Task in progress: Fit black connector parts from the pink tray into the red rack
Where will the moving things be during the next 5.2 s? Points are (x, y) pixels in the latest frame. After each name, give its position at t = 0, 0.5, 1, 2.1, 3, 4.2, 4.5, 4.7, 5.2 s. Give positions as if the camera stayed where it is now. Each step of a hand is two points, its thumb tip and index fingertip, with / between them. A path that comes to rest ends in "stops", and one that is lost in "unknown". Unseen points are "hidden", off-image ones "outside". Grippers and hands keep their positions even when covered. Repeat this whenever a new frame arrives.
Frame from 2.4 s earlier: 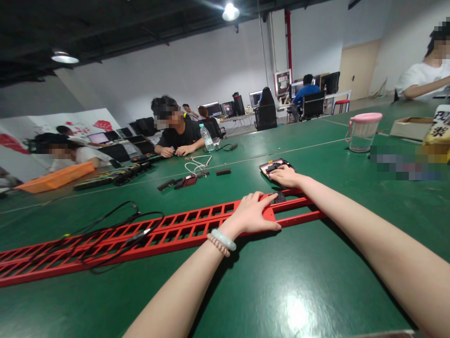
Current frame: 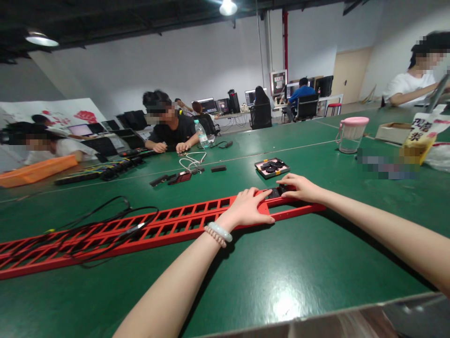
right hand: (283, 195)/(275, 184) (283, 195)/(275, 185) (282, 195)/(274, 185) (282, 195)/(275, 189) (282, 196)/(276, 191) (284, 196)/(276, 193) (284, 197)/(276, 194) (284, 197)/(276, 194) (285, 191)/(285, 190)

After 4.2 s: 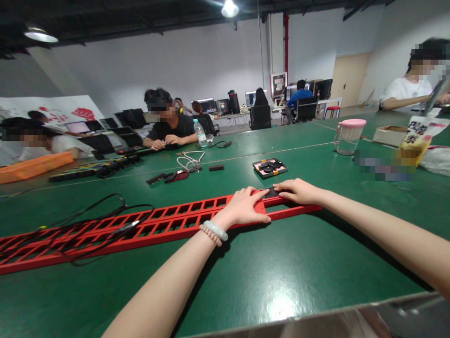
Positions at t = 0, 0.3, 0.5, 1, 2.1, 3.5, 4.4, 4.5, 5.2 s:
small black connector part: hidden hidden hidden hidden (267, 169) (281, 177) (282, 187) stops
right hand: (281, 196)/(272, 192) (281, 196)/(273, 194) (281, 197)/(273, 194) (282, 190)/(282, 190) (266, 174)/(269, 172) (284, 182)/(281, 174) (286, 190)/(279, 182) (286, 191)/(279, 183) (285, 193)/(278, 186)

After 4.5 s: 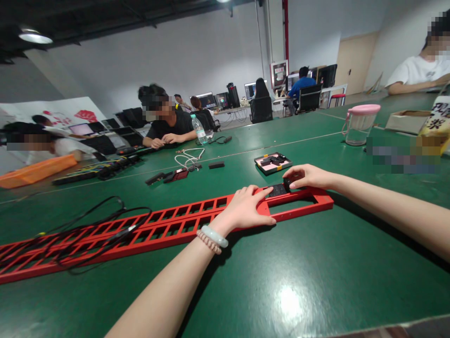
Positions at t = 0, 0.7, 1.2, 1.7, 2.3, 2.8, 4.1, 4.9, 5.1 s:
right hand: (291, 189)/(283, 179) (290, 191)/(283, 183) (290, 192)/(283, 183) (289, 192)/(283, 183) (290, 194)/(283, 185) (290, 193)/(283, 185) (287, 193)/(280, 185) (271, 165)/(271, 160) (270, 165)/(269, 160)

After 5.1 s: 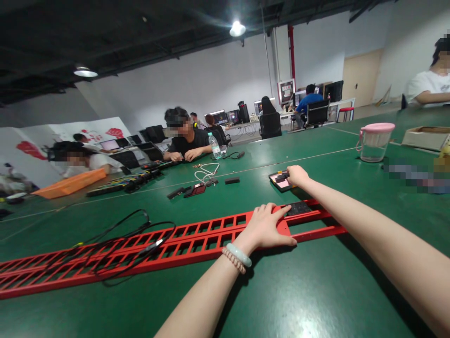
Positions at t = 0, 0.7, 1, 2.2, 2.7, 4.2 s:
small black connector part: (286, 175) (314, 184) (313, 186) (312, 201) stops
right hand: (287, 180)/(286, 175) (315, 193)/(312, 179) (314, 194)/(313, 182) (314, 207)/(305, 195) (312, 207)/(304, 196) (312, 207)/(304, 200)

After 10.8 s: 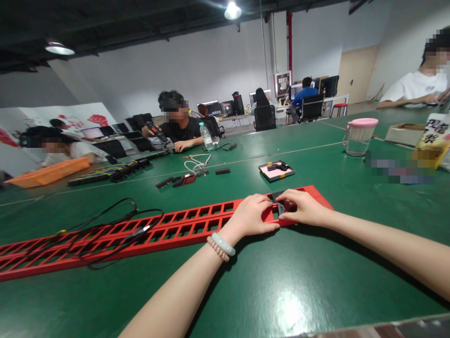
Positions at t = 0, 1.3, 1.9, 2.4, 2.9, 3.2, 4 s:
left hand: (279, 227)/(277, 208) (279, 227)/(281, 210) (279, 227)/(281, 210) (279, 227)/(281, 209) (278, 225)/(281, 209) (278, 225)/(281, 208) (276, 231)/(285, 214)
right hand: (282, 217)/(276, 203) (283, 218)/(276, 211) (282, 218)/(276, 212) (281, 218)/(276, 215) (276, 232)/(276, 213) (279, 232)/(275, 208) (281, 206)/(276, 192)

